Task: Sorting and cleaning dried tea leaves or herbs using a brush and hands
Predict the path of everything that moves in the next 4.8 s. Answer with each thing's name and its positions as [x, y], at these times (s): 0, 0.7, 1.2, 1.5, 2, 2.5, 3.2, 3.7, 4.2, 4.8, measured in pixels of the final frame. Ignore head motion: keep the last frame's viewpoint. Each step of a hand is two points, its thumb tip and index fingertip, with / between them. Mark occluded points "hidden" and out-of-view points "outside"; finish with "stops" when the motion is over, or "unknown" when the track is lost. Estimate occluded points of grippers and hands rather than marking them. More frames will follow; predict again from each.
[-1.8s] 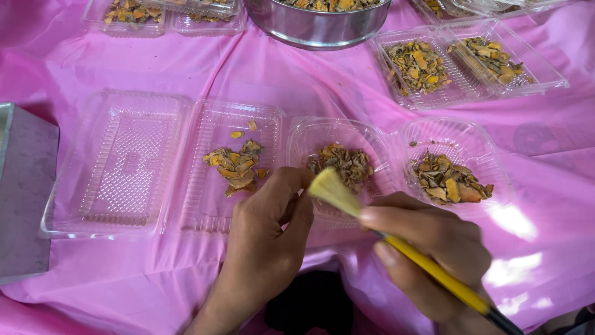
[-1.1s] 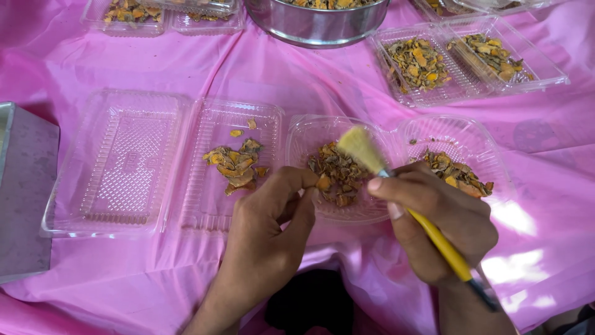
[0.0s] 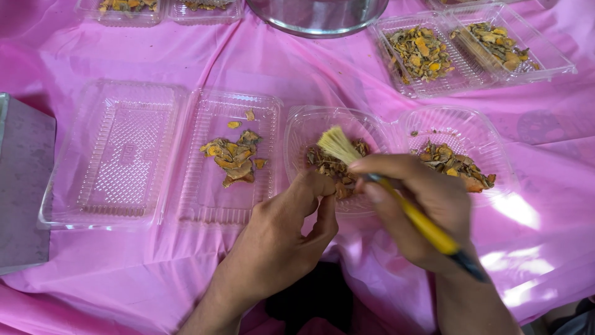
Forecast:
yellow-handled paintbrush: [400, 200] [431, 246] [425, 200] [428, 167] [349, 130] [377, 138] [400, 194] [398, 196] [413, 252] [400, 235]
small orange dried herb slice: hidden [319, 175] [299, 169] [262, 177] [206, 189] stops
brown-orange dried herb slice: hidden hidden hidden hidden hidden [336, 151] [338, 210] [333, 198] [315, 175] [319, 176]
left hand: [327, 211]/[333, 206] [310, 196]/[313, 190] [285, 187]/[286, 181] [218, 154]/[215, 167] [304, 188]/[300, 186] [303, 190]/[302, 192] [333, 209]/[338, 218] [325, 210]/[323, 212] [308, 192]/[311, 189] [313, 191]/[317, 187]
right hand: [372, 189]/[362, 171] [404, 228]/[396, 195] [394, 183]/[381, 170] [396, 143]/[380, 144] [353, 152]/[320, 139] [340, 154]/[338, 148] [346, 203]/[348, 192] [351, 190]/[350, 177] [378, 239]/[391, 211] [369, 209]/[361, 196]

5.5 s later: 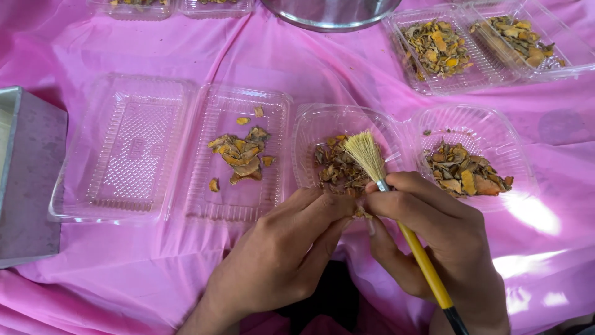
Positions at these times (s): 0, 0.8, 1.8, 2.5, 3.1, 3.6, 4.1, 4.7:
yellow-handled paintbrush: [407, 233] [419, 256] [404, 221] [416, 270] [419, 260] [448, 255] [475, 208] [464, 211]
brown-orange dried herb slice: [360, 210] hidden [342, 204] [332, 196] [325, 188] [332, 189] [237, 144] hidden
left hand: [342, 224]/[359, 211] [325, 207]/[328, 212] [332, 213]/[340, 213] [324, 209]/[328, 201] [314, 201]/[319, 198] [318, 201]/[324, 200] [228, 153]/[231, 154] [288, 311]/[285, 305]
right hand: [373, 217]/[369, 209] [397, 251]/[391, 223] [362, 205]/[362, 188] [395, 248]/[409, 220] [395, 244]/[398, 219] [407, 237]/[414, 216] [436, 172]/[443, 157] [424, 175]/[428, 161]

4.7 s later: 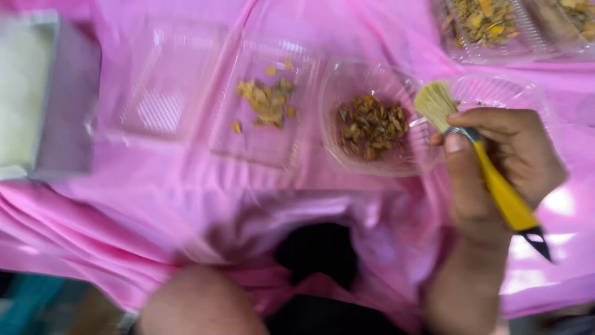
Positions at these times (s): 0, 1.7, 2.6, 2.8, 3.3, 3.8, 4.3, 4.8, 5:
yellow-handled paintbrush: [485, 167] [516, 152] [454, 103] [411, 101] [401, 91] [450, 140] [445, 157] [423, 194] [441, 187]
small yellow dried herb piece: hidden hidden hidden hidden [352, 102] [371, 115] [371, 125] hidden hidden
left hand: [308, 239]/[306, 233] [349, 329]/outside [356, 90]/[348, 106] [346, 108]/[342, 120] [329, 126]/[335, 136] [365, 128]/[375, 118] [367, 143]/[362, 146] [355, 138]/[350, 140] [352, 136]/[348, 137]
right hand: [449, 131]/[455, 118] [534, 135]/[527, 103] [410, 93]/[403, 78] [380, 104]/[369, 109] [362, 100]/[352, 97] [379, 119]/[380, 106] [388, 133]/[383, 114] [417, 169]/[397, 149] [438, 173]/[448, 140]

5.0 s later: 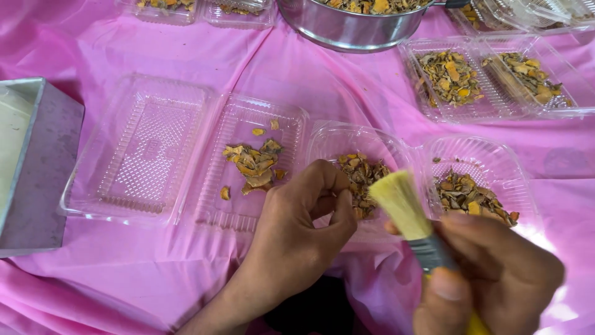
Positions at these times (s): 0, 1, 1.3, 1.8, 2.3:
yellow-handled paintbrush: [439, 270] [423, 249] [415, 248] [421, 250] [418, 253]
small yellow dried herb piece: hidden [359, 206] [367, 211] [365, 216] [367, 216]
left hand: [347, 203]/[343, 207] [356, 213]/[348, 230] [364, 222]/[360, 234] [354, 223]/[358, 214] [361, 231]/[360, 235]
right hand: [437, 259]/[442, 218] [375, 219]/[385, 197] [372, 224]/[375, 207] [381, 220]/[376, 212] [376, 226]/[374, 225]

